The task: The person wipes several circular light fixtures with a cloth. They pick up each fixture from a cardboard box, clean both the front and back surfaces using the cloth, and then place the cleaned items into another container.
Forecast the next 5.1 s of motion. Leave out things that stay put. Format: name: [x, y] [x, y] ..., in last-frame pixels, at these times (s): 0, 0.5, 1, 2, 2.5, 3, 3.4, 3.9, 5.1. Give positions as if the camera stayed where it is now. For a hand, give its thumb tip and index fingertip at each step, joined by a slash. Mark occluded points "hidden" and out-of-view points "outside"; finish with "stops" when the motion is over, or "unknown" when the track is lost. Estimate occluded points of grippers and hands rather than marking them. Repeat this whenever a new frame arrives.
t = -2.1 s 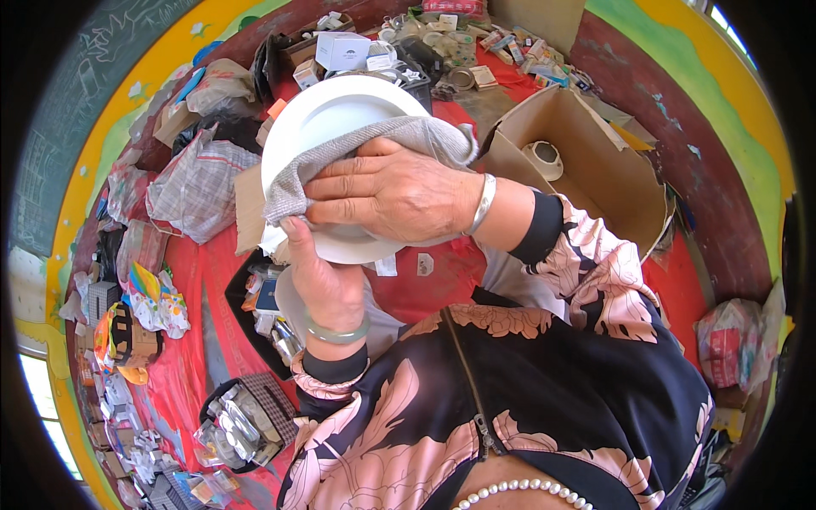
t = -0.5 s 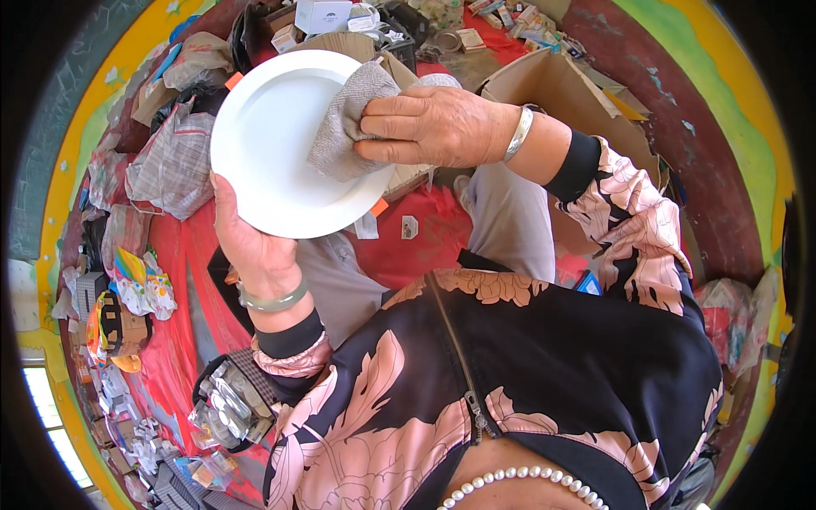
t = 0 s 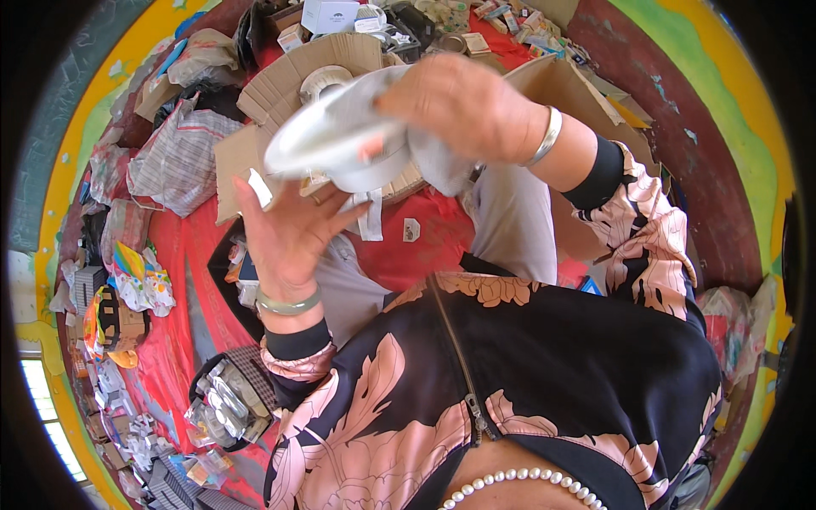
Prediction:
white round downlight with orange clips: [351, 131] [370, 112] [356, 158] [358, 182] [356, 170] [355, 163] [361, 177] [417, 217] [380, 183]
grey knitted cloth: [427, 140] [490, 176] [470, 204] [383, 189] [430, 105] [378, 153] [468, 62] [378, 171] [442, 52]
left hand: [237, 178]/[314, 146] [248, 201]/[272, 168] [281, 186]/[306, 159] [290, 188]/[321, 160] [282, 191]/[312, 162] [284, 193]/[310, 157] [308, 209]/[315, 171] [363, 205]/[377, 181] [299, 172]/[329, 149]
right hand: [419, 117]/[388, 99] [450, 81]/[435, 73] [425, 127]/[413, 124] [386, 208]/[347, 156] [428, 70]/[441, 52] [355, 194]/[329, 130] [474, 38]/[470, 28] [364, 197]/[355, 150] outside/[421, 6]

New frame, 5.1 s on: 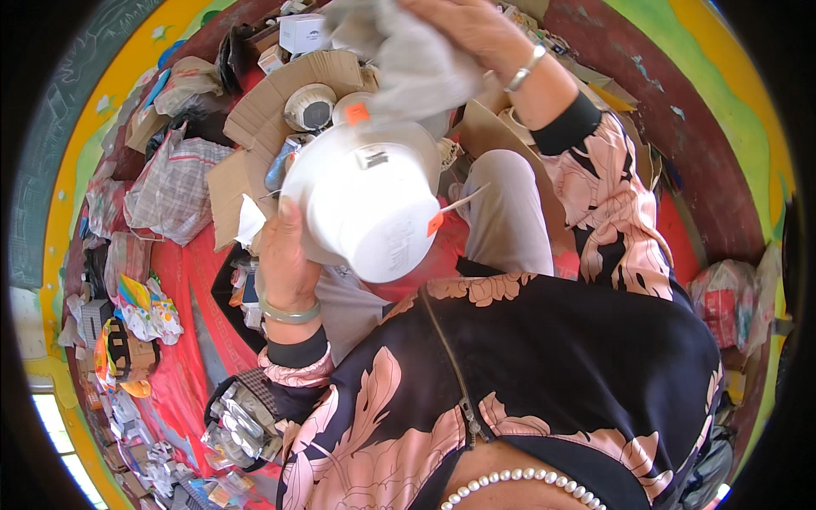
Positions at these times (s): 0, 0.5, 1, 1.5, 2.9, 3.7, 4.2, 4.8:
white round downlight with orange clips: [362, 200] [358, 204] [355, 201] [348, 206] [362, 215] [329, 185] [325, 182] [308, 178]
grey knitted cloth: [408, 64] [421, 147] [438, 136] [400, 141] [384, 131] [383, 205] [363, 212] [394, 235]
left hand: [283, 199]/[311, 172] [278, 206]/[304, 178] [270, 216]/[296, 186] [260, 219]/[289, 189] [278, 215]/[307, 189] [299, 209]/[308, 200] [325, 213]/[316, 197] [273, 219]/[287, 210]
right hand: [399, 12]/[383, 20] [373, 130]/[361, 109] [404, 122]/[386, 102] [428, 132]/[386, 134] [418, 138]/[373, 147] [361, 157]/[332, 136] [335, 139]/[310, 124] [383, 192]/[327, 193]

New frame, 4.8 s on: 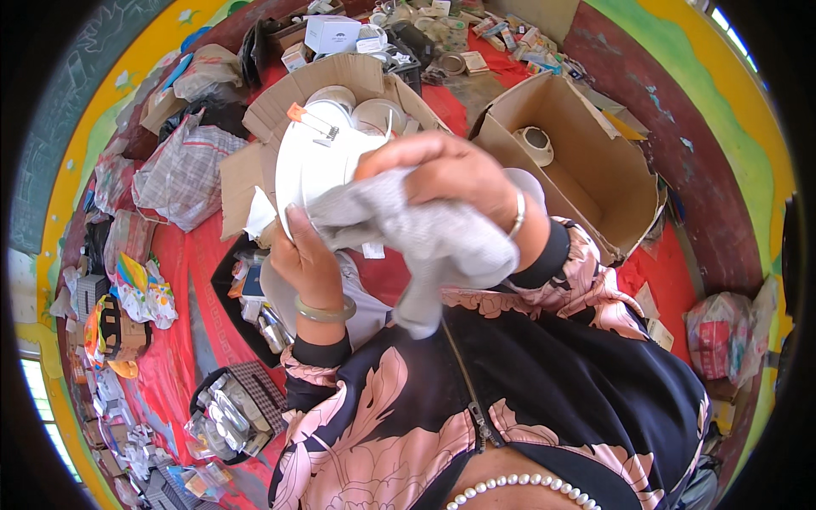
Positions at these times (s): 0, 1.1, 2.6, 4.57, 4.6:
white round downlight with orange clips: [329, 176] [343, 203] [324, 169] [277, 127] [279, 125]
grey knitted cloth: [418, 236] [464, 156] [381, 116] [369, 157] [369, 157]
left hand: [291, 211]/[305, 205] [261, 216]/[295, 186] [265, 193]/[279, 162] [227, 182]/[236, 138] [228, 182]/[236, 138]
right hand: [411, 194]/[358, 189] [465, 155]/[438, 159] [396, 135]/[375, 116] [390, 176]/[360, 150] [395, 168]/[368, 140]

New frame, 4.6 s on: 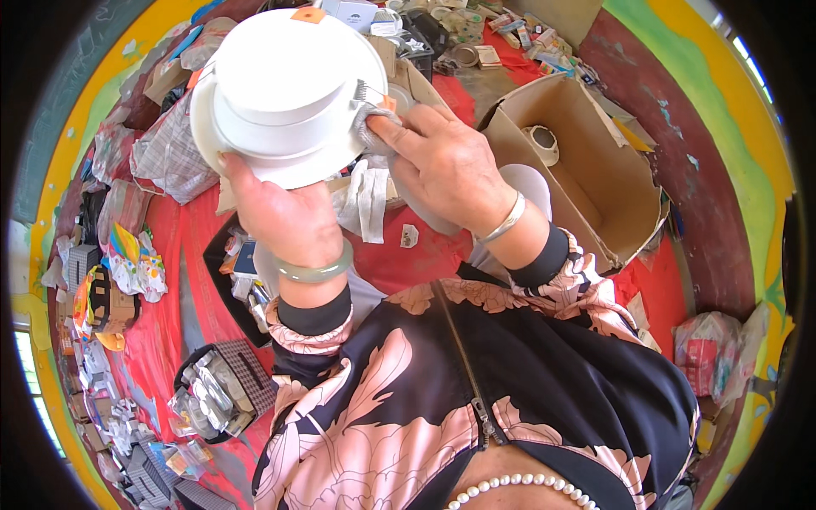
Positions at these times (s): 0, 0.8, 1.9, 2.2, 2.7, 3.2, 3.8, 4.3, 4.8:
white round downlight with orange clips: [288, 97] [319, 117] [373, 99] [419, 112] [460, 132] [436, 140] [389, 143] [413, 149] [403, 150]
grey knitted cloth: [380, 138] [492, 147] [467, 218] [474, 229] [484, 250] [478, 248] [532, 166] [438, 97] [379, 163]
left hand: [230, 152]/[241, 107] [259, 155]/[271, 121] [329, 150]/[326, 126] [457, 226]/[429, 151] [299, 143]/[347, 124] [346, 153]/[379, 128] [335, 166]/[350, 139] [375, 177]/[374, 143] [340, 181]/[359, 152]
right hand: [406, 151]/[380, 119] [504, 100]/[484, 69] [461, 116]/[417, 115] [492, 121]/[426, 125] [475, 103]/[432, 105] [435, 99]/[412, 113] [546, 114]/[514, 112] [432, 111]/[442, 69] [411, 196]/[370, 180]

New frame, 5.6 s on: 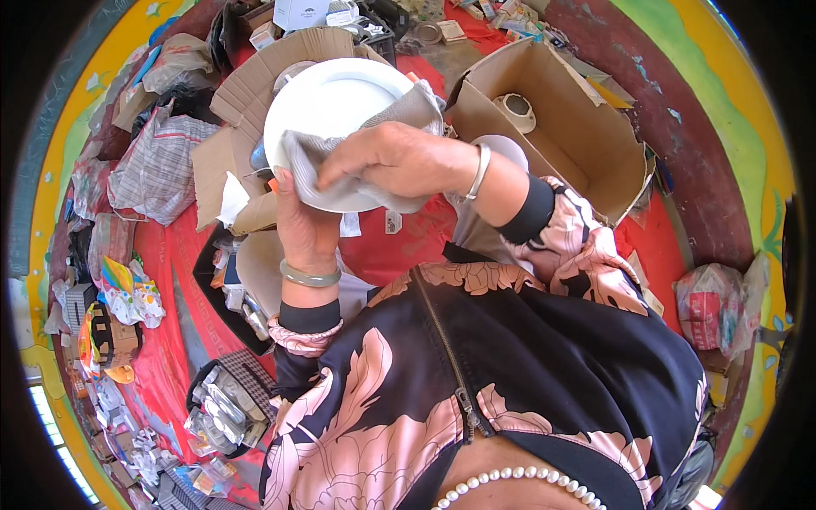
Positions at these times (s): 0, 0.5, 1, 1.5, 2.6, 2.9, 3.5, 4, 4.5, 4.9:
white round downlight with orange clips: [342, 133] [329, 131] [316, 120] [228, 149] [374, 114] [398, 114] [556, 88] [504, 145] [479, 155] [479, 157]
grey knitted cloth: [357, 159] [423, 41] [330, 153] [414, 138] hidden hidden [362, 183] [402, 164] [415, 159] [418, 156]
left hand: [275, 173]/[305, 143] [258, 172]/[281, 136] [256, 169]/[288, 135] [183, 217]/[190, 166] [281, 159]/[308, 118] [319, 147]/[343, 109] [282, 147]/[287, 172] [361, 134]/[363, 165] [383, 125]/[380, 160] [387, 124]/[385, 157]
right hand: [368, 173]/[328, 185] [482, 57]/[441, 52] [380, 205]/[333, 191] [426, 112]/[403, 96] [487, 103]/[458, 103] [482, 114]/[468, 113] [583, 102]/[581, 103] [524, 147]/[524, 149] [499, 161]/[498, 161] [500, 161]/[498, 163]

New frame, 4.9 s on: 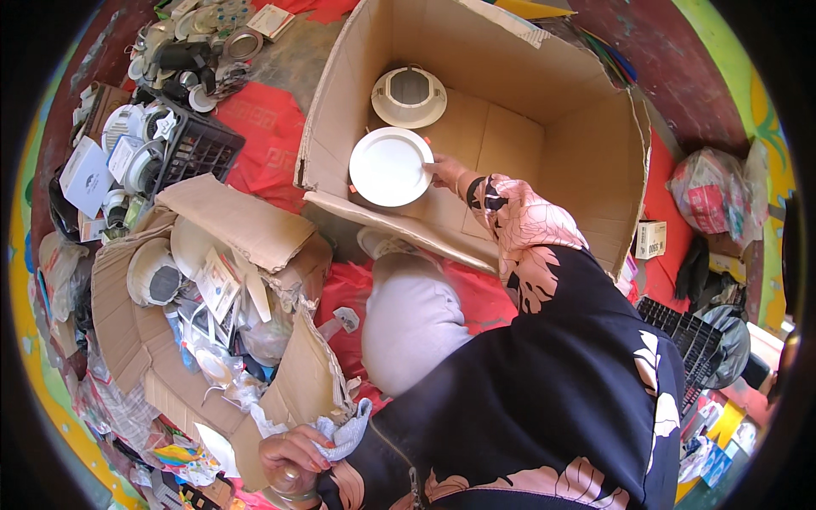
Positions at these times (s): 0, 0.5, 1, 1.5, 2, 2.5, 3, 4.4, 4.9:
grey knitted cloth: [339, 433] [357, 468] outside [275, 405] [308, 404] [310, 403] [292, 396] outside outside
cream ribbed downlight with dark back: [154, 272] [154, 272] [154, 272] [154, 272] [154, 272] [164, 276] [135, 310] outside outside
left hand: [291, 474]/[315, 468] [305, 502]/[329, 497] outside [148, 445]/[146, 429] [141, 289]/[135, 283] [150, 275]/[151, 272] [116, 310]/[123, 307] outside outside
right hand: [420, 165]/[419, 163] [441, 121]/[446, 131] outside/[316, 509] [244, 388]/[221, 376] [285, 338]/[256, 359] [286, 338]/[264, 352] [258, 337]/[240, 349] outside outside

